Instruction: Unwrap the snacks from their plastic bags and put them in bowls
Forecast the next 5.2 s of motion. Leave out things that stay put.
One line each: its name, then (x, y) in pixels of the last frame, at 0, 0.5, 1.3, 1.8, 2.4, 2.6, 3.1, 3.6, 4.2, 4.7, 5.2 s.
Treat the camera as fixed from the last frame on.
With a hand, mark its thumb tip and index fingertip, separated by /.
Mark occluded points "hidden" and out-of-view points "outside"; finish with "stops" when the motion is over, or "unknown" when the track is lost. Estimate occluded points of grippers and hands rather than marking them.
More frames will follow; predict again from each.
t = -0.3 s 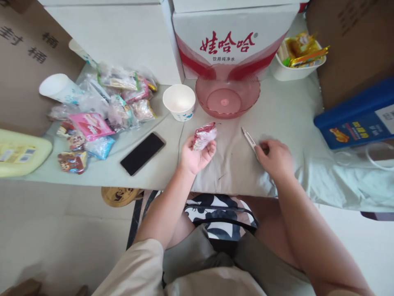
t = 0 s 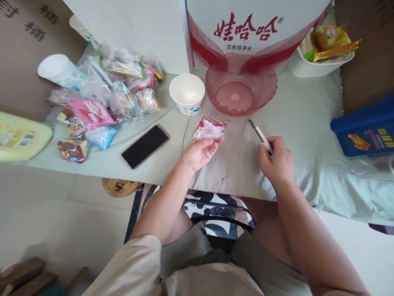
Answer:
red snack packet: (209, 129) (209, 127) (221, 152) (221, 149) (240, 133) (238, 133) (232, 147) (239, 153) (231, 154) (233, 154) (277, 151)
clear plastic bag: (209, 130) (208, 128) (218, 149) (219, 146) (233, 132) (233, 133) (226, 145) (226, 159) (231, 160) (232, 161) (219, 155)
white utility knife: (262, 138) (236, 148) (267, 148) (267, 148) (267, 148) (267, 148) (267, 148) (267, 148) (267, 148) hidden hidden
left hand: (216, 134)/(214, 133) (216, 130)/(215, 136) (224, 151)/(224, 142) (211, 128)/(208, 133) (208, 134)/(205, 119) (218, 139)/(218, 124) (205, 148)/(200, 155) (220, 165)/(217, 155) (198, 140)/(196, 142) (218, 147)/(213, 152) (198, 135)/(198, 137)
right hand: (259, 148)/(260, 145) (241, 156)/(236, 146) (227, 162)/(227, 148) (238, 157)/(231, 148) (262, 149)/(265, 132) (252, 147)/(253, 130) (254, 154)/(253, 162) (254, 160)/(248, 162) (286, 154)/(277, 146) (228, 163)/(238, 142) (259, 155)/(277, 143)

